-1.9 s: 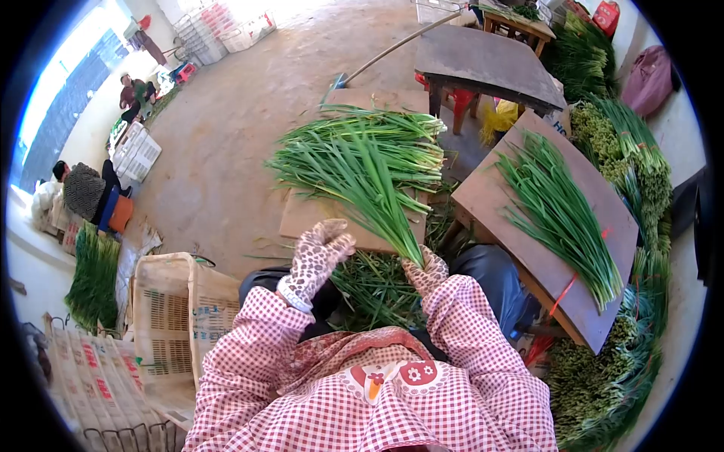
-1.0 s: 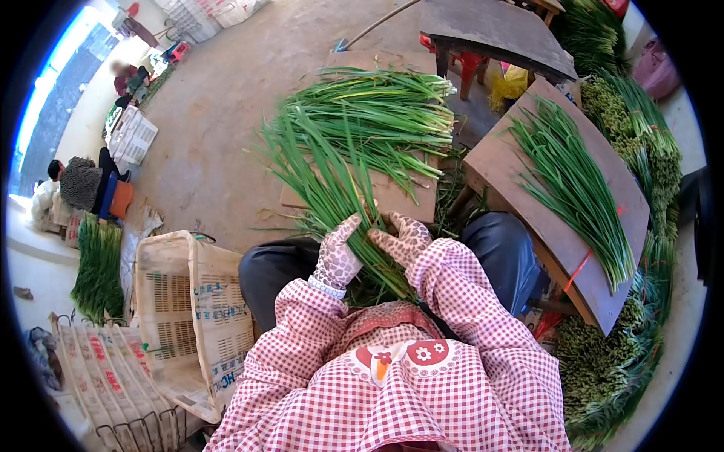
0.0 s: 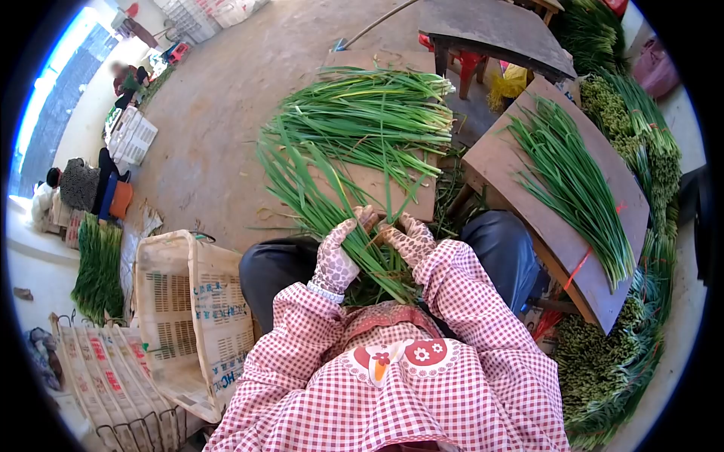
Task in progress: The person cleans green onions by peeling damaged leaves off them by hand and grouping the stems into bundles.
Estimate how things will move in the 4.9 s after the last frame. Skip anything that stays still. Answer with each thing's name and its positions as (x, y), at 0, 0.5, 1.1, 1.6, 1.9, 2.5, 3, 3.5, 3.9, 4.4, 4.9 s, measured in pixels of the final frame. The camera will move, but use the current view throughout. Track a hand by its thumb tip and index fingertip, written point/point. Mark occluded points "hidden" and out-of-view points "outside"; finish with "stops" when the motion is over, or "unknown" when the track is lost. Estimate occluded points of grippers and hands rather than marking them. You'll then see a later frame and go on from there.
bunch of green onions: (337, 215) (333, 212) (334, 211) (325, 221) (330, 217) (251, 190) (342, 203) (328, 205) (321, 212) (345, 198) (351, 197)
left hand: (348, 224)/(361, 209) (353, 223)/(365, 213) (361, 226)/(369, 214) (341, 215)/(348, 212) (335, 204)/(342, 197) (258, 169)/(261, 161) (348, 224)/(354, 218) (350, 221)/(354, 207) (348, 219)/(348, 206) (369, 217)/(372, 206) (374, 217)/(373, 207)
right hand: (380, 227)/(380, 218) (373, 229)/(376, 221) (370, 231)/(373, 220) (411, 204)/(410, 200) (411, 201)/(407, 205) (392, 244)/(403, 207) (388, 240)/(380, 240) (379, 234)/(379, 233) (407, 209)/(406, 209) (361, 189)/(359, 192) (364, 206)/(362, 207)

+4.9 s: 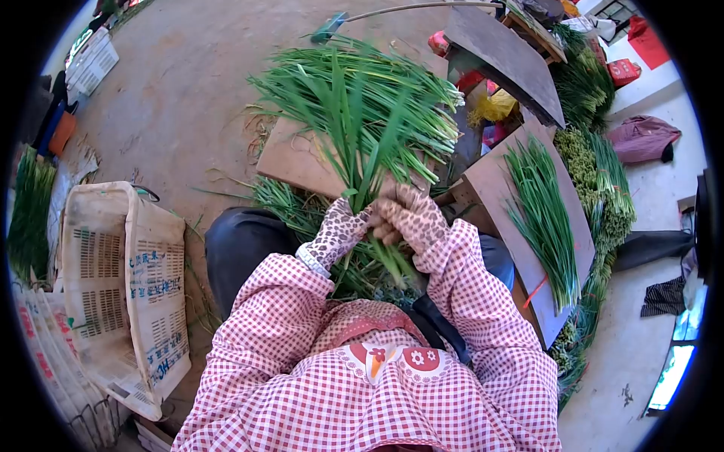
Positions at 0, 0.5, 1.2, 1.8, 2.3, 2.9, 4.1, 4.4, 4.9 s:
bunch of green onions: (358, 186) (313, 180) (334, 175) (293, 171) (327, 176) (295, 167) (318, 163) (325, 172) (324, 171)
left hand: (372, 213)/(372, 200) (323, 167)/(335, 162) (361, 200)/(360, 182) (322, 178)/(316, 165) (346, 206)/(356, 190) (332, 180)/(318, 172) (349, 181)/(345, 172) (345, 190)/(351, 178) (347, 180)/(350, 170)
right hand: (382, 203)/(376, 203) (454, 190)/(448, 181) (377, 210)/(376, 209) (439, 269)/(442, 249) (373, 227)/(366, 230) (406, 252)/(409, 233) (357, 226)/(362, 203) (348, 209)/(344, 201) (369, 226)/(372, 221)

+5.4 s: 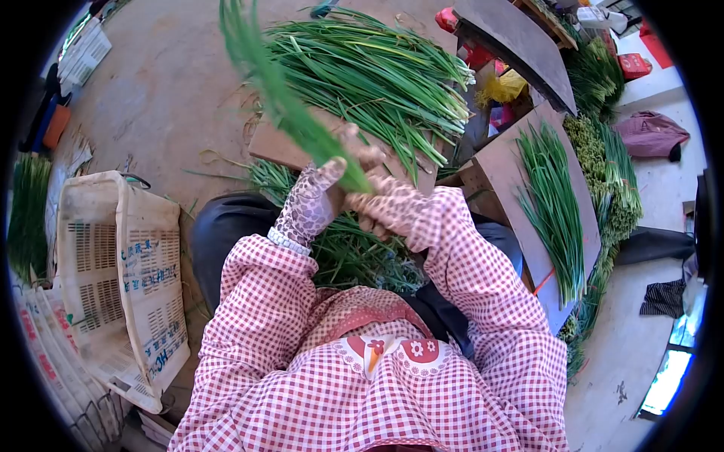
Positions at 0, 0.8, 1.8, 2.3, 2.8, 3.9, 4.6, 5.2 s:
bunch of green onions: (308, 127) (257, 145) (253, 136) (267, 131) (323, 145) (319, 135) (289, 133) (197, 150)
single green onion: hidden hidden (383, 123) (377, 104) (357, 144) (352, 153) hidden hidden
single green onion: hidden hidden hidden hidden hidden hidden (396, 131) (472, 95)
left hand: (329, 152)/(352, 132) (283, 137)/(285, 124) (302, 137)/(303, 119) (322, 137)/(323, 123) (360, 177)/(360, 186) (353, 163)/(357, 162) (340, 149)/(338, 138) (265, 125)/(255, 116)
right hand: (348, 190)/(351, 198) (359, 251)/(362, 246) (421, 188)/(429, 162) (429, 156)/(421, 162) (394, 228)/(385, 235) (396, 200)/(383, 210) (444, 162)/(449, 159) (500, 145)/(485, 158)

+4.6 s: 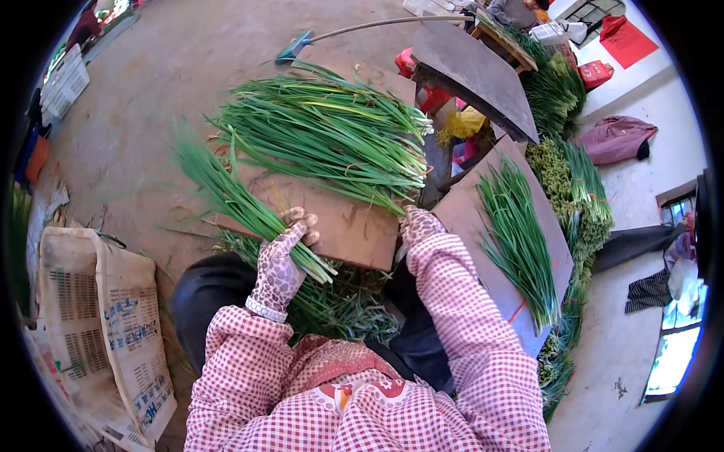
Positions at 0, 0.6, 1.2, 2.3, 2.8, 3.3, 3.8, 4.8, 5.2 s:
bunch of green onions: (251, 211) (168, 233) (209, 218) (243, 210) (282, 221) (245, 217) (184, 227) (272, 216) (281, 218)
single green onion: (356, 190) (423, 163) hidden hidden hidden hidden hidden hidden hidden
single green onion: hidden hidden (351, 192) outside hidden hidden hidden hidden hidden
single green onion: hidden hidden hidden hidden hidden hidden (346, 187) (344, 212) (325, 222)
left hand: (300, 225)/(297, 212) (227, 210)/(218, 200) (255, 212)/(249, 197) (298, 232)/(304, 210) (315, 242)/(325, 236) (280, 223)/(290, 216) (227, 213)/(233, 212) (314, 255)/(320, 253) (324, 251)/(324, 259)
right hand: (405, 218)/(410, 212) (452, 211)/(438, 224) (395, 221)/(401, 206) (495, 97)/(484, 102) (331, 264)/(339, 254) (326, 244)/(323, 240) (413, 218)/(414, 204) (369, 282)/(362, 281) (335, 276)/(336, 270)

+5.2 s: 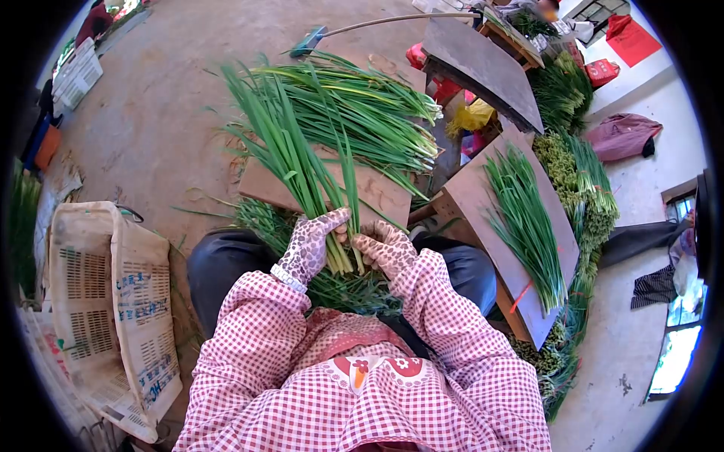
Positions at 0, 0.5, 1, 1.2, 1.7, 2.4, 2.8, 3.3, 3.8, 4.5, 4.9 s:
bunch of green onions: (305, 181) (260, 167) (298, 177) (295, 178) (303, 177) (262, 182) (261, 192) (293, 208) (287, 208) (285, 170) (221, 176)
single green onion: (346, 186) (318, 183) (341, 190) (339, 195) (351, 190) (354, 191) (400, 157) (329, 195) (328, 187) hidden hidden
left hand: (345, 212)/(345, 220) (308, 186)/(314, 188) (333, 200)/(332, 211) (331, 199)/(332, 210) (335, 202)/(340, 202) (307, 196)/(301, 195) (319, 212)/(315, 205) (334, 237)/(334, 224) (326, 231)/(330, 219) (331, 198)/(330, 180) (288, 172)/(270, 152)
right hand: (354, 237)/(354, 235) (387, 291)/(396, 295) (353, 254)/(351, 259) (357, 254)/(363, 253) (359, 248)/(353, 250) (384, 252)/(377, 256) (417, 225)/(413, 227) (356, 229)/(362, 228) (415, 169)/(414, 173) (372, 206)/(383, 186) (388, 196)/(400, 176)

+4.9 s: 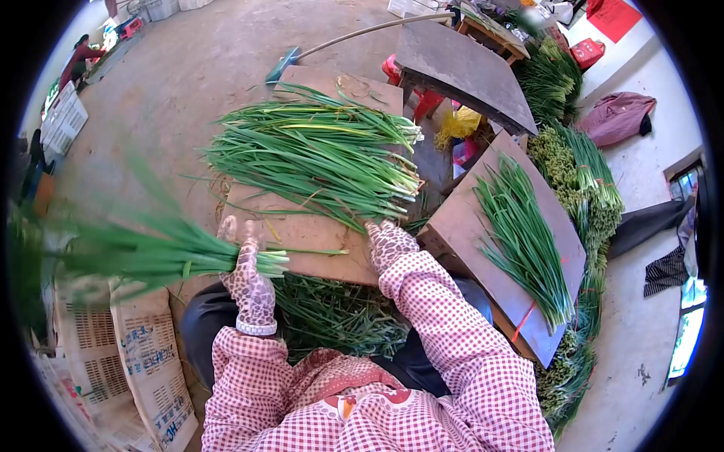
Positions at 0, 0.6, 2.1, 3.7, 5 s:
bunch of green onions: (187, 254) (202, 254) (294, 223) (268, 230) (229, 231)
left hand: (251, 241)/(231, 221) (248, 254)/(236, 236) (332, 241)/(337, 239) (312, 266)/(313, 252) (283, 243)/(276, 225)
right hand: (368, 240)/(379, 215) (414, 233)/(417, 229) (366, 276)/(368, 265) (338, 271)/(343, 262) (439, 151)/(433, 161)

